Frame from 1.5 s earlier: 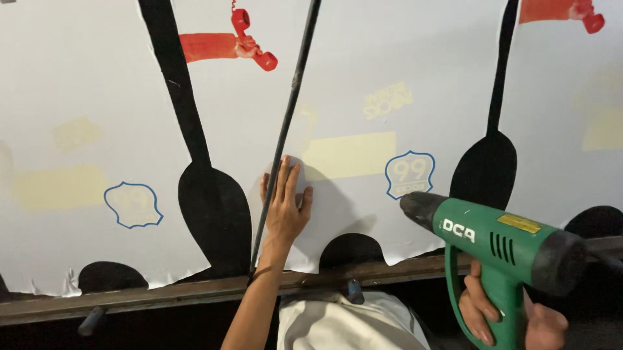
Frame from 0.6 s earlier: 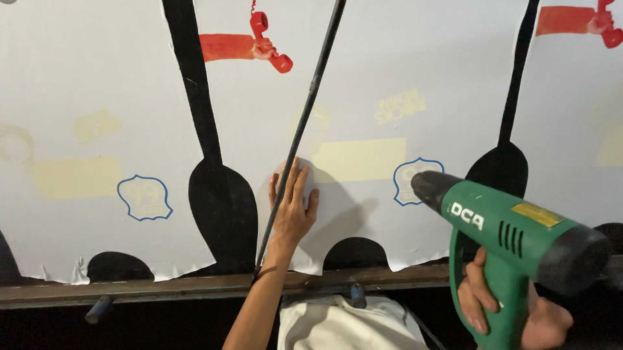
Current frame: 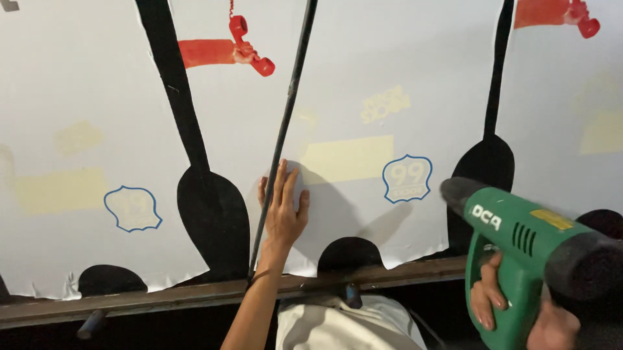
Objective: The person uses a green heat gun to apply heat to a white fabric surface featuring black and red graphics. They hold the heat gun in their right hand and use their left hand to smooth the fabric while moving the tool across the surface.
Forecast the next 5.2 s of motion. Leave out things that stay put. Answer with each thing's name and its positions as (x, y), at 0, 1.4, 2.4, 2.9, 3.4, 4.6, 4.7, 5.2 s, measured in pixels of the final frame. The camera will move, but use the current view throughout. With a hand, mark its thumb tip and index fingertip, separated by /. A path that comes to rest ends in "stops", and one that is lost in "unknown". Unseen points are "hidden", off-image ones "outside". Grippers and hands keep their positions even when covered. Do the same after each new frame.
green heat gun: (521, 243) (469, 116) (497, 99) (503, 122) (469, 136) (460, 133) (460, 127) (486, 133)
left hand: (303, 189)/(296, 171) (317, 159)/(295, 134) (322, 164)/(298, 135) (322, 162)/(298, 134) (320, 171)/(300, 141) (317, 170)/(305, 147) (317, 171)/(306, 150) (317, 156)/(294, 133)
right hand: (541, 279)/(490, 265) (498, 155)/(442, 149) (534, 189)/(480, 131) (550, 177)/(484, 153) (503, 174)/(443, 172) (501, 175)/(434, 169) (499, 171)/(437, 163) (513, 184)/(461, 162)

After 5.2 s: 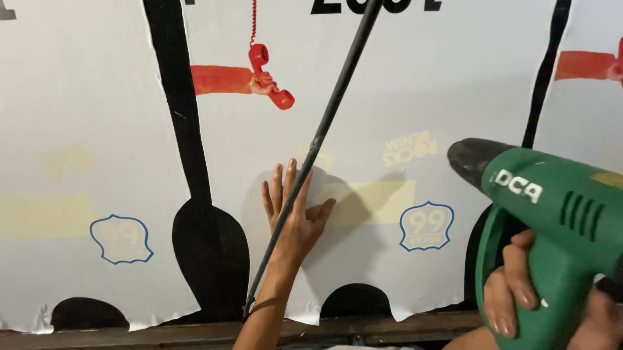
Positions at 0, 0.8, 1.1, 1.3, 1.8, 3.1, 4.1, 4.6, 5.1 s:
green heat gun: (555, 214) (572, 277) (589, 293) (576, 313) (544, 302) (598, 336) outside (529, 271) (354, 238)
left hand: (331, 196)/(308, 170) (329, 201)/(315, 180) (336, 205)/(316, 181) (333, 204)/(316, 181) (326, 203)/(315, 181) (260, 332)/(243, 259) outside/(149, 293) (246, 188)/(232, 164) (230, 188)/(217, 160)
right hand: (599, 291)/(515, 240) (616, 349)/(534, 303) outside/(546, 315) outside/(538, 337) outside/(509, 327) outside outside outside/(489, 299) (393, 326)/(334, 268)

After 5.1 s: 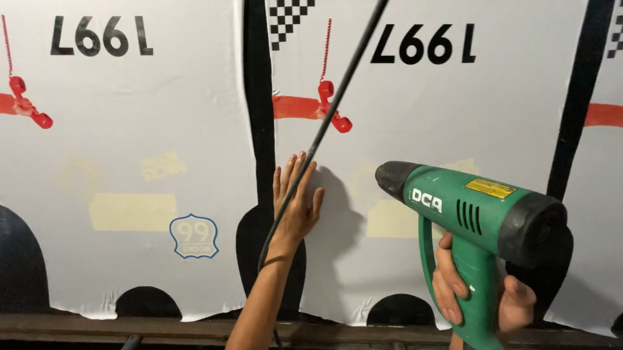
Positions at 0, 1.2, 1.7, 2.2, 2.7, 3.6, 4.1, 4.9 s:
green heat gun: (467, 219) (474, 212) (481, 219) (462, 245) (459, 219) (465, 251) (448, 281) (477, 247)
left hand: (320, 187)/(313, 163) (330, 186)/(324, 162) (332, 186)/(326, 160) (330, 189)/(325, 159) (331, 195)/(332, 178) (338, 192)/(335, 168) (329, 186)/(325, 164) (341, 201)/(334, 177)
right hand: (511, 280)/(443, 244) (509, 267)/(449, 234) (514, 275)/(455, 239) (511, 301)/(445, 270) (491, 273)/(435, 244) (504, 310)/(446, 273) (493, 326)/(433, 294) (506, 305)/(450, 266)

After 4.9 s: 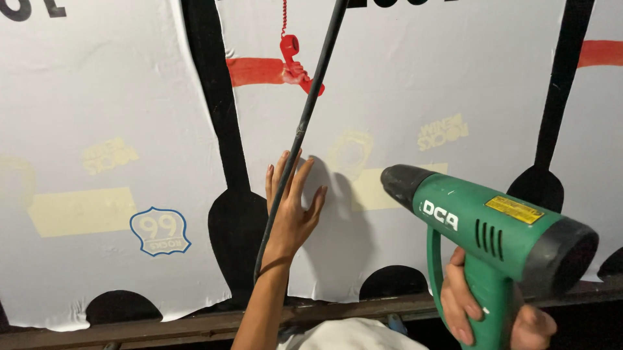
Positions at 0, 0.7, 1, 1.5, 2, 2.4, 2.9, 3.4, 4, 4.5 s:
green heat gun: (485, 236) (472, 270) (478, 271) (490, 237) (468, 251) (484, 264) (510, 243) (519, 243) (509, 270) (536, 253)
left hand: (323, 187)/(312, 160) (331, 191)/(317, 170) (335, 191)/(310, 165) (352, 203)/(325, 178) (330, 212)/(325, 195) (347, 200)/(343, 191) (359, 204)/(346, 189) (355, 207)/(345, 188) (348, 206)/(340, 187) (340, 208)/(335, 196)
right hand: (526, 309)/(453, 258) (512, 325)/(450, 292) (505, 320)/(454, 297) (528, 309)/(457, 259) (516, 317)/(443, 271) (520, 305)/(462, 293) (545, 312)/(476, 263) (553, 312)/(485, 260) (553, 345)/(482, 293) (587, 333)/(500, 277)

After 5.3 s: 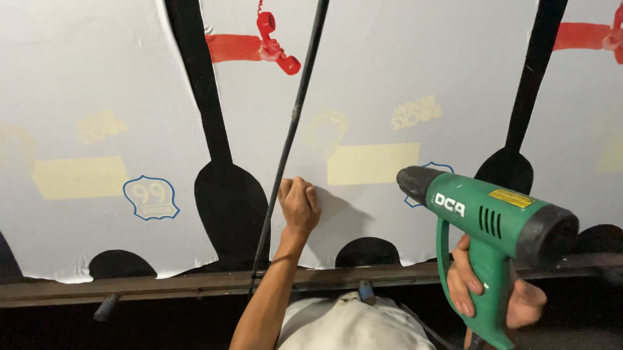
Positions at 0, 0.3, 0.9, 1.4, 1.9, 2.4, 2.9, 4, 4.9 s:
green heat gun: (485, 226) (487, 232) (510, 210) (524, 205) (508, 232) (463, 241) (425, 230) (502, 214) (529, 146)
left hand: (311, 190)/(311, 194) (306, 197)/(311, 197) (314, 190)/(309, 210) (313, 190)/(310, 208) (311, 191)/(309, 209) (312, 192)/(310, 186) (321, 192)/(312, 184) (325, 181)/(312, 160) (334, 178)/(320, 158)
right hand: (521, 283)/(461, 247) (523, 291)/(466, 255) (539, 273)/(479, 230) (549, 270)/(491, 226) (543, 293)/(482, 253) (495, 299)/(441, 264) (456, 286)/(405, 249) (543, 276)/(472, 235) (567, 207)/(494, 173)

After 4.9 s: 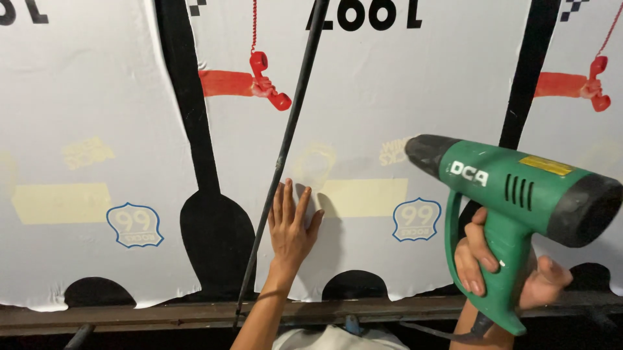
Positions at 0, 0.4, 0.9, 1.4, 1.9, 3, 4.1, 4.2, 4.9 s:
green heat gun: (508, 196) (512, 219) (537, 197) (542, 212) (534, 219) (529, 219) (526, 242) (522, 252) (497, 285)
right hand: (545, 260)/(475, 220) (550, 284)/(481, 243) (568, 262)/(498, 219) (565, 277)/(505, 232) (562, 289)/(497, 242) (556, 289)/(491, 241) (517, 308)/(491, 262) (505, 313)/(490, 270) (500, 348)/(472, 304)

